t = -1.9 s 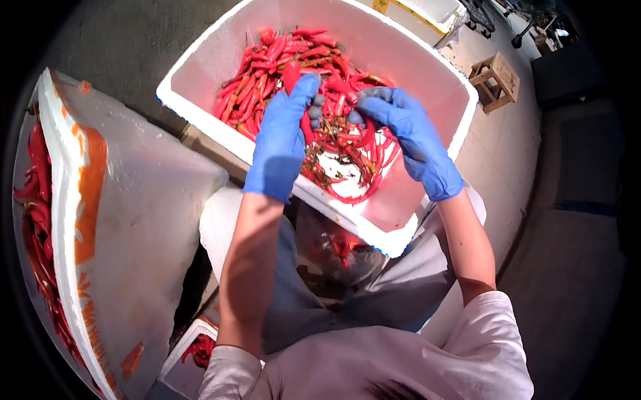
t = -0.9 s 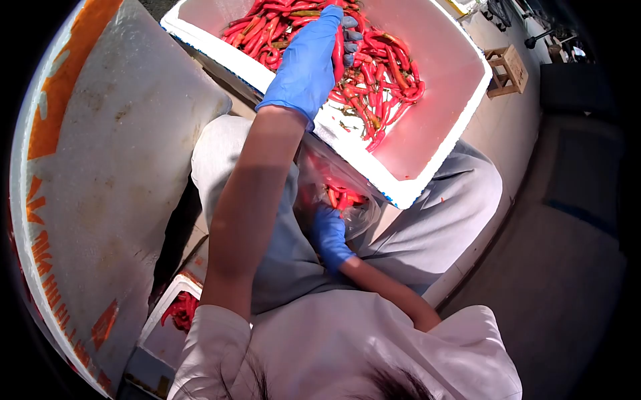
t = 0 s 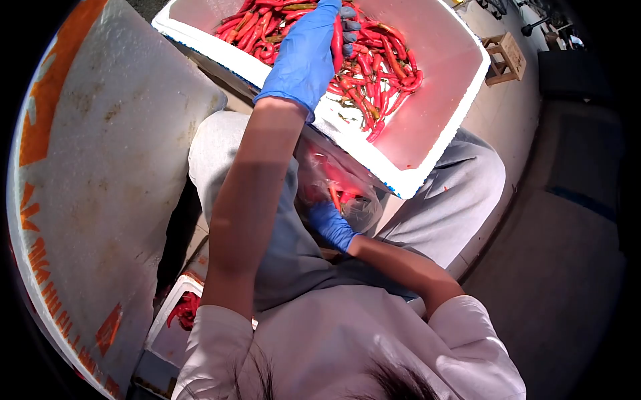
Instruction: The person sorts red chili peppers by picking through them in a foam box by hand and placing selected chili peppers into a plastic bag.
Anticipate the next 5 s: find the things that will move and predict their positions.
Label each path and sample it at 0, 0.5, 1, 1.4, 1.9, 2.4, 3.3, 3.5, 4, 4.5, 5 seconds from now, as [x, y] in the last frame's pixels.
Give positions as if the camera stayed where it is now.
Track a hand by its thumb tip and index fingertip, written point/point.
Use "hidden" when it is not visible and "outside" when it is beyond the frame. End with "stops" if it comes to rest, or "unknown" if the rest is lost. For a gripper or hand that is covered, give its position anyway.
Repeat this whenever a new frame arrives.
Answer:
slender red chili pepper: [338, 42] [338, 43] [336, 39] [334, 36] [329, 32] [321, 29] [378, 35] [356, 20] [306, 13] [360, 33] [329, 36]
scarred orange-red chili pepper: hidden hidden hidden hidden hidden [360, 68] [401, 59] [386, 20] [344, 9] [387, 46] [430, 164]
left hand: [328, 0]/[350, 12] [329, 1]/[351, 14] [331, 4]/[353, 15] [333, 0]/[352, 13] [336, 4]/[347, 10] [334, 4]/[340, 6] [396, 36]/[399, 36] [380, 22]/[380, 13] [344, 7]/outside [386, 36]/[382, 23] [339, 4]/[346, 8]
right hand: [315, 217]/[316, 213] [334, 239]/[319, 220] [366, 197]/[363, 173] [410, 78]/[411, 76] [347, 84]/[349, 80] [356, 52]/[362, 44] [406, 12]/[395, 16] [415, 5]/[403, 11] [384, 30]/[377, 32] [408, 16]/[390, 16] [437, 178]/[450, 142]

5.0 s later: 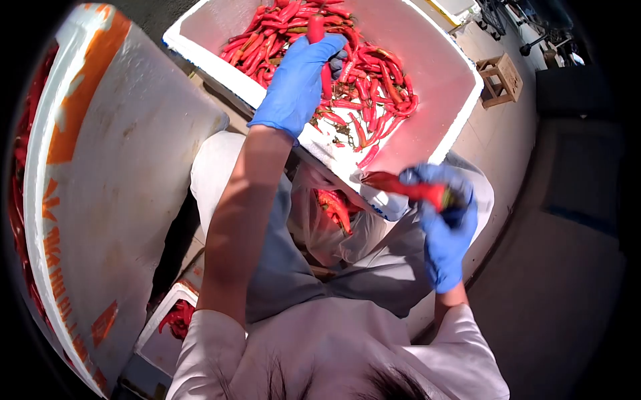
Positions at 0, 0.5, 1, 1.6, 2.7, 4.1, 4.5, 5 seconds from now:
slender red chili pepper: [324, 66] [324, 96] [200, 321] hidden hidden hidden hidden hidden
scarred orange-red chili pepper: [409, 188] [320, 201] [303, 261] [284, 313] hidden hidden hidden hidden
left hand: [334, 35]/[341, 38] [303, 47]/[352, 67] [171, 308]/[187, 292] [166, 352]/[161, 342] [345, 38]/[351, 42] [370, 45]/[372, 40] [365, 44]/[366, 35] [358, 41]/[362, 39]
right hand: [416, 200]/[429, 167] [335, 221]/[332, 202] [306, 237]/[322, 240] [231, 281]/[233, 278] [386, 125]/[381, 121] [379, 65]/[387, 56] [382, 64]/[387, 50] [387, 57]/[387, 49]

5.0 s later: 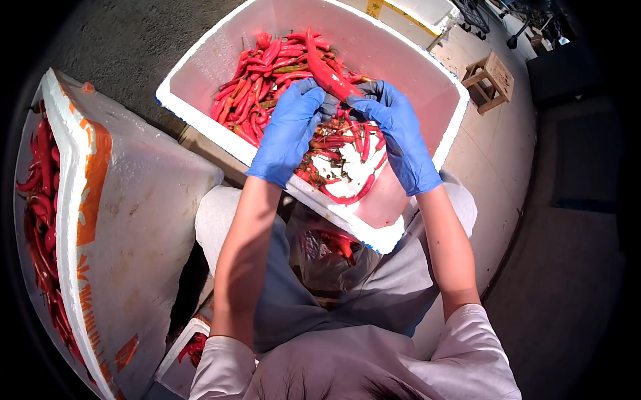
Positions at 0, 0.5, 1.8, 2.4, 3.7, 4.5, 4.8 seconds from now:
large red chili pepper: [327, 75] [330, 75] [324, 79] [312, 76] [298, 106] stops
thin red chili pepper: hidden hidden hidden hidden [356, 83] [310, 106] [311, 105]
left hand: [323, 89]/[328, 84] [323, 84]/[329, 84] [319, 88]/[325, 86] [326, 75]/[322, 79] [298, 79]/[301, 79] stops
right hand: [352, 100]/[354, 90] [354, 96]/[356, 90] [351, 101]/[352, 93] [412, 68]/[393, 80] [372, 72]/[364, 75] [349, 128]/[345, 126] [338, 187]/[340, 183]

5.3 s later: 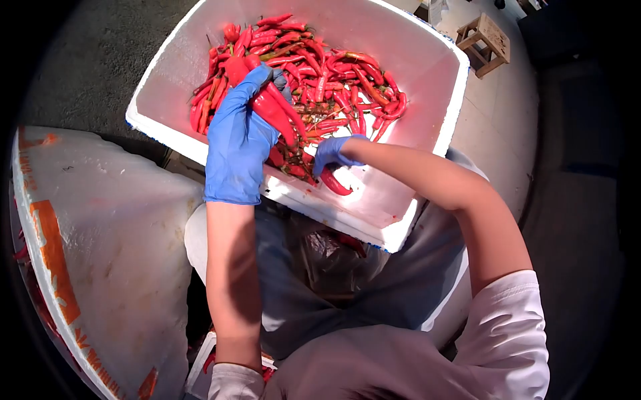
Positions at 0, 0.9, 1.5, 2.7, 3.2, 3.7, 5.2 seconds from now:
large red chili pepper: [265, 104] [247, 104] [263, 98] [305, 102] [313, 99] [332, 120] [278, 111]
thin red chili pepper: [283, 102] [266, 101] [281, 119] [330, 100] [335, 98] hidden [292, 126]
curved red chili pepper with stem: [334, 183] [357, 136] [359, 131] [392, 105] [392, 100] [425, 82] [338, 280]
left hand: [260, 74]/[262, 65] [239, 73]/[239, 67] [278, 86]/[273, 73] [346, 115]/[337, 84] [348, 117]/[344, 94] [356, 143]/[354, 110] [303, 95]/[306, 86]
right hand: [315, 177]/[320, 172] [381, 128]/[371, 95] [382, 124]/[371, 86] [412, 89]/[408, 61] [414, 85]/[412, 60] [449, 78]/[440, 53] [356, 276]/[359, 265]

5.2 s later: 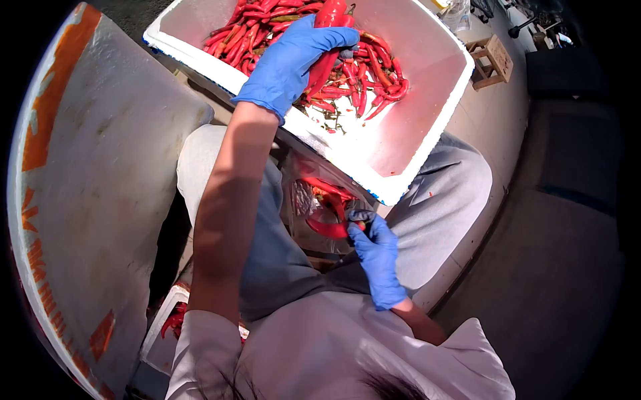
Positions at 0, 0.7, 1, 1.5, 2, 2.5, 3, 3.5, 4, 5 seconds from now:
large red chili pepper: [325, 40] [159, 349] hidden hidden hidden hidden hidden hidden hidden hidden
thin red chili pepper: [334, 56] [162, 339] hidden hidden hidden hidden hidden hidden hidden hidden
dark red chili pepper: hidden hidden hidden hidden hidden [318, 23] [272, 33] [282, 42] [306, 17] [292, 29]
streaked red chili pepper: hidden hidden hidden hidden hidden hidden hidden [319, 19] [330, 19] [308, 31]
left hand: [356, 31]/[356, 29] [163, 358]/[147, 320] [198, 376]/[183, 379] [233, 164]/[266, 162] outside/[275, 1] [289, 5]/[294, 6] [264, 7]/[276, 9] [286, 4]/[286, 9] outside [305, 7]/[302, 4]
right hand: [351, 226]/[354, 214] [228, 328]/[210, 322] [193, 377]/[187, 372] [370, 140]/[364, 141] [310, 64]/[301, 59] [323, 28]/[318, 25] [276, 100]/[278, 102] [330, 40]/[332, 27] [358, 21]/[346, 18] [352, 62]/[341, 50]

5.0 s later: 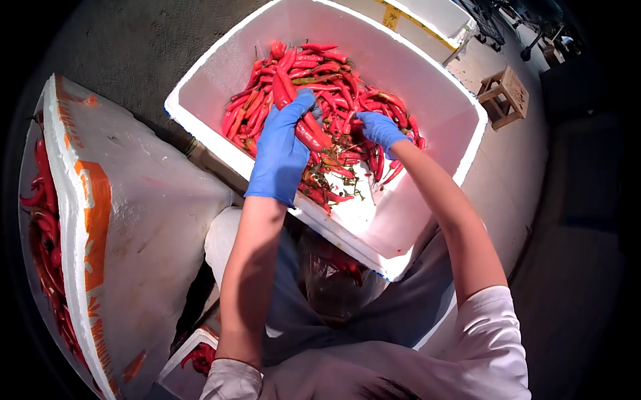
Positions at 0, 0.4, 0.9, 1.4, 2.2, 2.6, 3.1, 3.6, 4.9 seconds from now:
dark red chili pepper: [296, 122] [291, 117] [292, 125] [302, 121] [303, 134] [304, 130] [299, 128] [313, 97] [305, 132]
long thick red chili pepper: hidden hidden [356, 87] [325, 95] [317, 121] [319, 120] [312, 113] [327, 86] [316, 121]
curved orange-red chili pepper: hidden hidden hidden hidden hidden hidden [326, 93] [349, 84] [326, 106]
left hand: [305, 98]/[304, 91] [306, 97]/[305, 90] [295, 95]/[300, 93] [314, 91]/[312, 71] [303, 92]/[304, 89] [298, 90]/[306, 90] [298, 83]/[309, 71] [353, 111]/[331, 64] [307, 89]/[304, 79]
right hand: [366, 129]/[355, 116] [354, 118]/[357, 115] [390, 117]/[365, 100] [351, 134]/[344, 117] [371, 99]/[375, 91] [357, 91]/[359, 90] [364, 113]/[349, 90] [376, 90]/[366, 81] [389, 133]/[393, 129]

